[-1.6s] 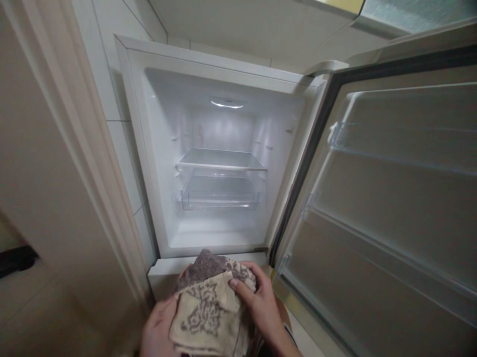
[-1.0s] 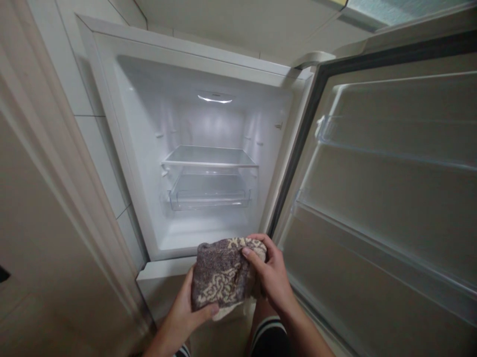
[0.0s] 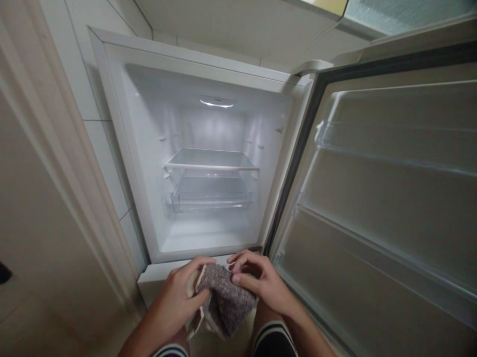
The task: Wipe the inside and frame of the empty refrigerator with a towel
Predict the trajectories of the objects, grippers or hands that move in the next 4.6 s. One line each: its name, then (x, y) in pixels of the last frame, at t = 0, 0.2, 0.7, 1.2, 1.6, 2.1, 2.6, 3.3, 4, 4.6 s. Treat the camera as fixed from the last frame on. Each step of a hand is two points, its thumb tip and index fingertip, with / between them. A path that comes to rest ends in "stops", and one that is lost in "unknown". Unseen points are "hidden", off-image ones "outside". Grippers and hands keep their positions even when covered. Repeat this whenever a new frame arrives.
brown and cream patterned towel: (223, 299) (222, 296) (225, 298) (216, 311) (231, 325) (235, 327) (219, 321) (205, 297) (217, 269) (220, 227)
left hand: (202, 289)/(215, 268) (203, 288)/(212, 266) (206, 280)/(206, 274) (208, 280)/(210, 272) (217, 291)/(218, 294) (224, 315)/(226, 297) (202, 299)/(216, 277) (189, 267)/(191, 256) (198, 281)/(196, 287) (185, 257)/(186, 240)
right hand: (232, 283)/(235, 274) (223, 294)/(227, 263) (227, 277)/(223, 262) (228, 303)/(227, 292) (219, 312)/(227, 292) (222, 309)/(231, 290) (224, 284)/(233, 285) (235, 290)/(220, 276) (224, 252)/(223, 250) (206, 236)/(211, 223)

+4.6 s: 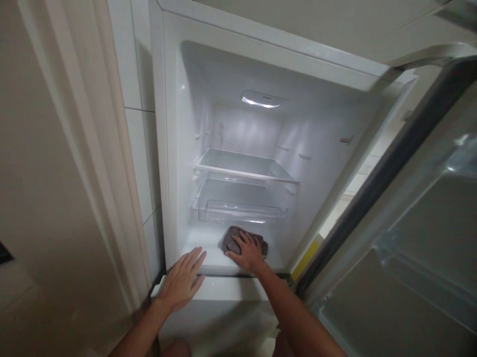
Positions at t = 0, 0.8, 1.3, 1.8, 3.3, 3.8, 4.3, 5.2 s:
brown and cream patterned towel: (242, 242) (231, 244) (224, 245) (222, 247) hidden hidden hidden (217, 238)
left hand: (203, 273)/(207, 252) (195, 274)/(207, 254) stops

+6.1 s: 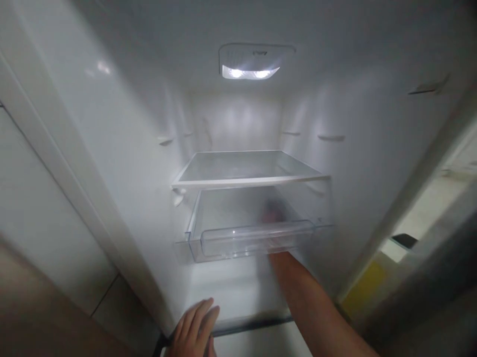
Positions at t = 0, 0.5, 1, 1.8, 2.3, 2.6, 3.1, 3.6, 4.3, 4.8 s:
brown and cream patterned towel: hidden hidden (207, 268) (265, 283) (275, 266) (241, 283) (280, 263) (228, 270) (281, 263) (247, 264)

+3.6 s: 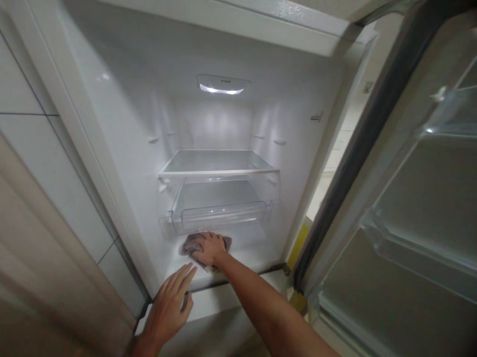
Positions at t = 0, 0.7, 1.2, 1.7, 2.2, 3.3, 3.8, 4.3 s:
brown and cream patterned towel: (205, 246) (248, 239) (222, 241) (194, 244) (232, 266) hidden hidden outside
clear plastic fridge drawer: (220, 205) (220, 205) (220, 205) (220, 205) (220, 205) (243, 341) (227, 342) (217, 321)
left hand: (186, 291)/(196, 268) (187, 292)/(195, 275) (186, 296)/(195, 276) (184, 293)/(194, 275) (197, 274)/(198, 277) outside outside outside/(241, 338)
right hand: (192, 253)/(193, 241) (236, 235)/(241, 229) unknown

